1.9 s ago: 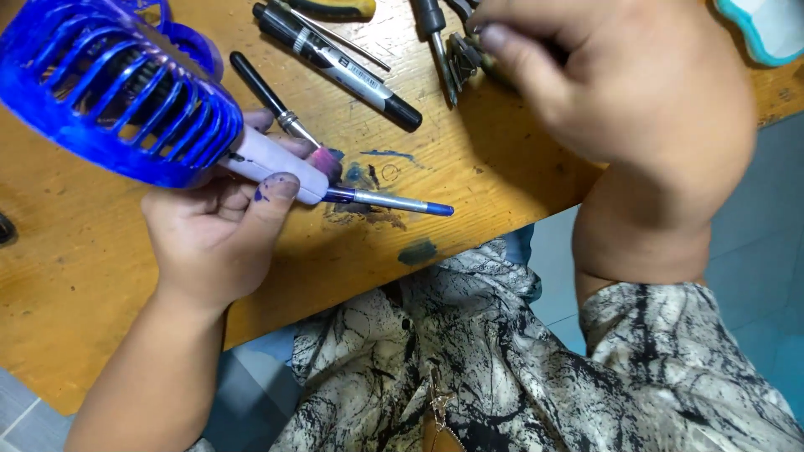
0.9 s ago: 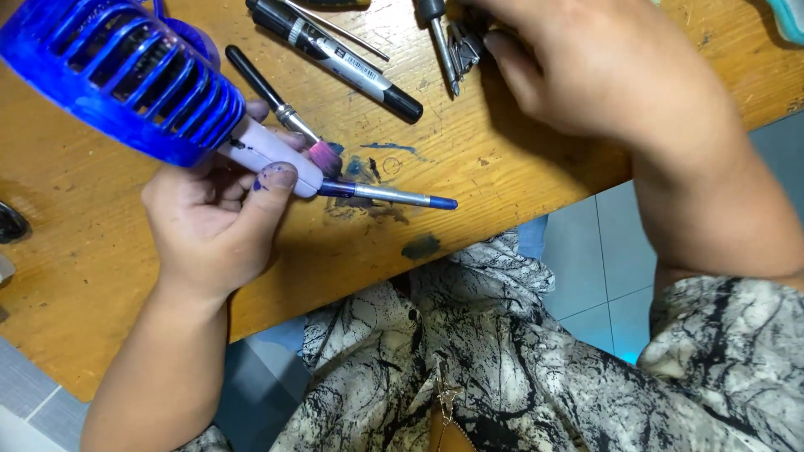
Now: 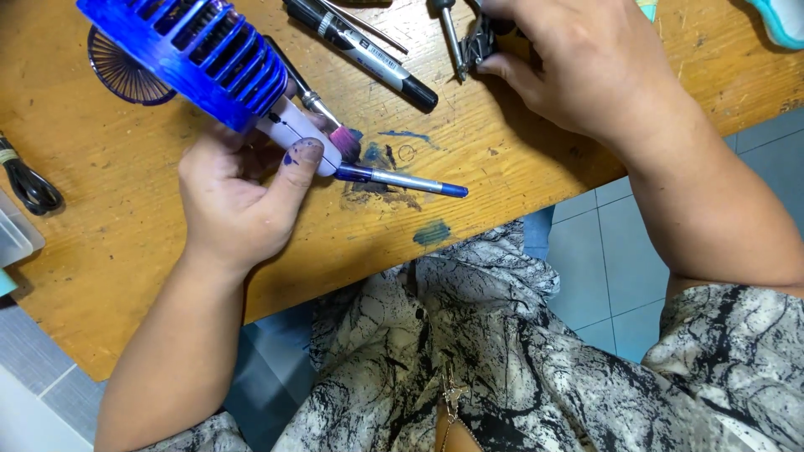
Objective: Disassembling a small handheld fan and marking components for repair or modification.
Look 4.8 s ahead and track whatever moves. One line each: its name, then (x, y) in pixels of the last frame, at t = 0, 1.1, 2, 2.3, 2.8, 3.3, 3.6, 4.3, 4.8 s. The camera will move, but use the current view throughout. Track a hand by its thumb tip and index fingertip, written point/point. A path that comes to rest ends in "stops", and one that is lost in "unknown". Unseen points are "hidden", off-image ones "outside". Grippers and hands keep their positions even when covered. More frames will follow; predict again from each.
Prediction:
blue handheld fan with lilac handle: (226, 82) (246, 80) (279, 59) (278, 57) (256, 62) (218, 37) (274, 66) (178, 57) (193, 31)
slim dark grey screwdriver: hidden hidden hidden hidden hidden (373, 62) (366, 83) (306, 26) (305, 22)
left hand: (315, 145)/(299, 114) (322, 147)/(294, 126) (327, 148)/(304, 130) (327, 151)/(307, 124) (325, 148)/(299, 140) (295, 125)/(302, 136) (344, 142)/(346, 126) (266, 116)/(260, 105) (271, 110)/(256, 90)

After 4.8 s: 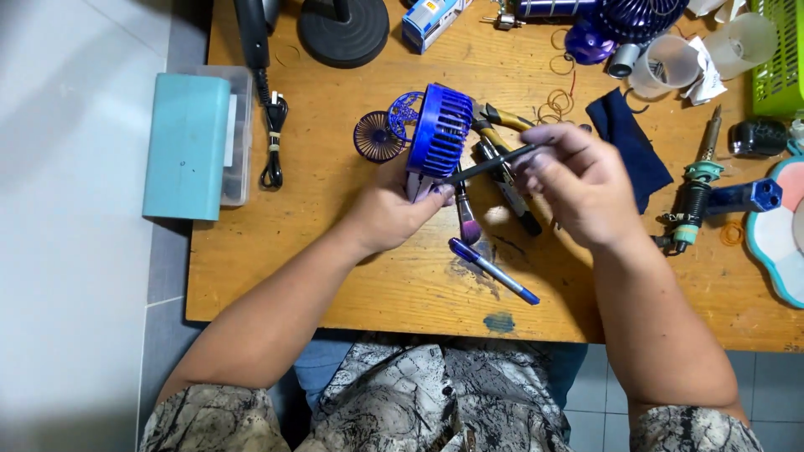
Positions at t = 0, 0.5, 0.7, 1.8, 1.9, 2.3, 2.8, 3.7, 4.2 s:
blue handheld fan with lilac handle: (436, 141) (421, 128) (410, 121) (415, 120) (414, 118) (428, 124) (438, 134) (438, 137) (412, 119)
slim dark grey screwdriver: (496, 161) (558, 148) (520, 159) (502, 194) (501, 194) (507, 196) stops
left hand: (450, 194)/(448, 180) (438, 173)/(437, 174) (408, 163)/(437, 153) (428, 170)/(438, 145) (428, 171)/(436, 143) (434, 173)/(445, 160) (438, 180)/(439, 179) (450, 191)/(450, 167) (432, 167)/(436, 144)
right hand: (535, 162)/(526, 141) (570, 137)/(548, 137) (524, 170)/(505, 154) (515, 203)/(508, 186) (514, 204)/(508, 187) (517, 204)/(514, 189) (514, 205)/(516, 192) stops

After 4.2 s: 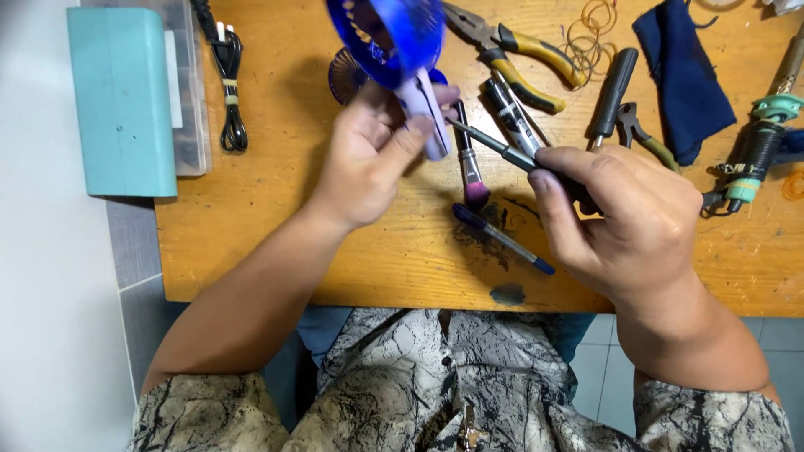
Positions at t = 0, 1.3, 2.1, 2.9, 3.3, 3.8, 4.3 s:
blue handheld fan with lilac handle: (400, 53) (361, 74) (355, 70) (357, 58) (358, 57) (381, 58) (411, 77)
slim dark grey screwdriver: (528, 162) (510, 174) (507, 191) (517, 176) (516, 177) (501, 199) (482, 202)
left hand: (428, 121)/(433, 86) (412, 105)/(408, 66) (356, 86)/(390, 66) (382, 98)/(407, 56) (386, 99)/(408, 59) (350, 97)/(418, 81) (371, 108)/(449, 103)
right hand: (540, 167)/(542, 158) (512, 177)/(521, 166) (519, 197)/(525, 184) (527, 192)/(535, 169) (529, 193)/(533, 170) (507, 215)/(519, 196) (488, 218)/(496, 194)

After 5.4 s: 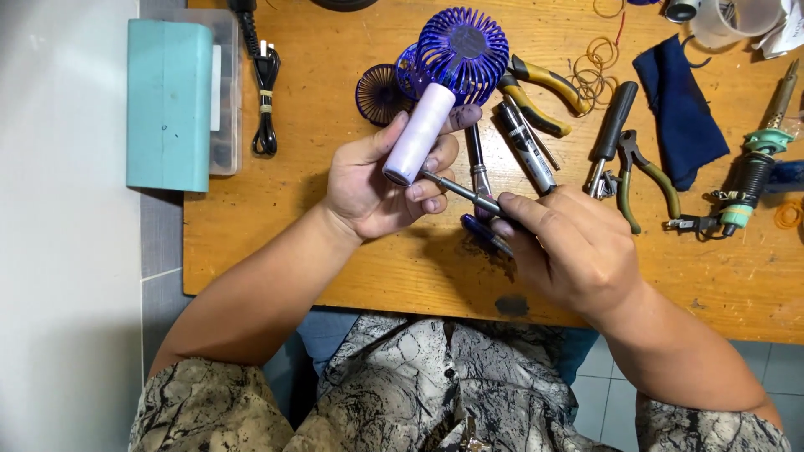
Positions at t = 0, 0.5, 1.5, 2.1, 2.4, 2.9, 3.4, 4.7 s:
blue handheld fan with lilac handle: (446, 85) (445, 94) (453, 102) (457, 109) (436, 89) (372, 85) (376, 87) (326, 92)
slim dark grey screwdriver: (496, 208) (495, 194) (520, 176) (521, 179) (534, 177) (515, 178) (511, 178) (456, 131)
left hand: (404, 120)/(472, 115) (401, 126)/(473, 125) (406, 135)/(448, 150) (407, 142)/(446, 154) (413, 136)/(464, 116) (434, 130)/(428, 103) (439, 132)/(431, 119) (341, 127)/(365, 128)
right hand: (499, 222)/(503, 199) (500, 202)/(508, 190) (526, 182)/(536, 169) (529, 192)/(533, 172) (546, 184)/(549, 175) (530, 195)/(531, 177) (526, 196)/(525, 179) (437, 174)/(452, 159)

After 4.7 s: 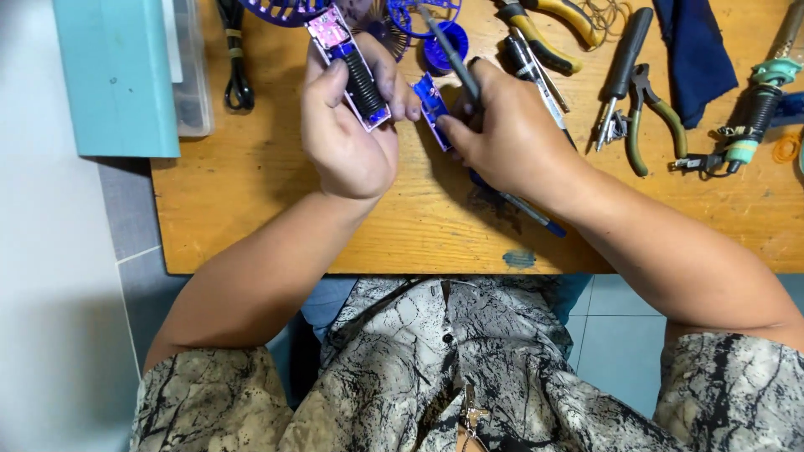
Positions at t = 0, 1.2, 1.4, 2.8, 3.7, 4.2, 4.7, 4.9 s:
blue handheld fan with lilac handle: (320, 23) outside (272, 10) (464, 46) (467, 51) (463, 47) stops
slim dark grey screwdriver: (462, 73) outside outside (549, 151) (530, 152) (536, 150) (554, 145) (584, 123)
fan handle cover half with blue inside: (433, 110) hidden hidden (396, 60) stops
black ribbed battery with blue ends: (362, 85) (336, 73) (335, 84) (486, 118) (486, 119) (487, 110) (490, 109) (497, 102)
small purple circuit board: (329, 31) (297, 18) (291, 29) (472, 72) (474, 72) (471, 65) stops
left hand: (341, 68)/(368, 69) (314, 57)/(346, 52) (318, 70)/(346, 59) (471, 102)/(490, 65) (475, 106)/(492, 67) (471, 101)/(490, 63) stops

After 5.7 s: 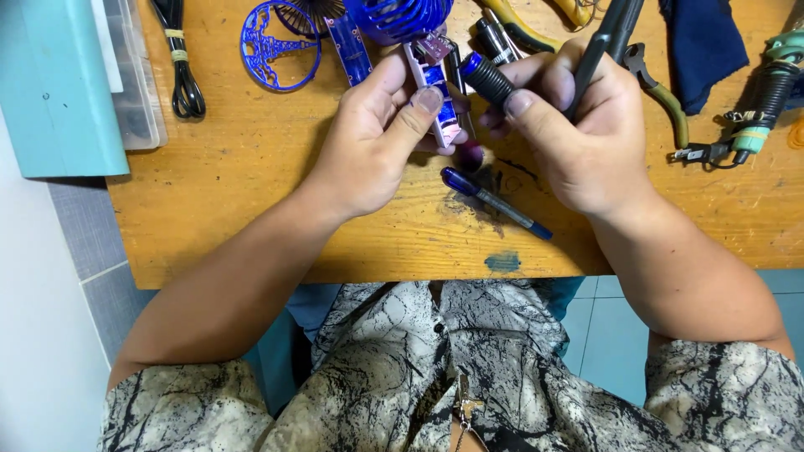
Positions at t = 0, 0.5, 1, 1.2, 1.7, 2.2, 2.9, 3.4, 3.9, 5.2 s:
blue handheld fan with lilac handle: (412, 35) (421, 41) (462, 64) (466, 62) (468, 67) (458, 65) (439, 56) (457, 52) (511, 51) (512, 94)
slim dark grey screwdriver: (590, 60) (551, 70) (570, 62) (567, 65) (562, 69) (567, 71) (557, 61) (616, 39) (619, 19) outside
black ribbed battery with blue ends: (490, 83) (479, 95) hidden hidden hidden hidden (491, 118) (491, 118) (491, 118) hidden
small purple circuit board: (432, 49) (442, 61) (456, 75) (462, 81) (477, 95) (477, 90) (496, 70) hidden hidden hidden
left hand: (438, 95)/(449, 72) (449, 107)/(451, 97) (473, 137)/(479, 122) (473, 139)/(479, 124) (479, 141)/(475, 130) (475, 140)/(485, 105) (434, 109)/(447, 118) (413, 107)/(447, 123) (474, 150)/(490, 103) unknown
right hand: (514, 97)/(566, 108) (490, 114)/(507, 93) (486, 103)/(545, 103) (479, 108)/(542, 107) (485, 102)/(536, 108) (487, 99)/(536, 107) (505, 82)/(510, 61) (535, 73)/(570, 77) (572, 39)/(580, 48) (565, 39)/(595, 45)

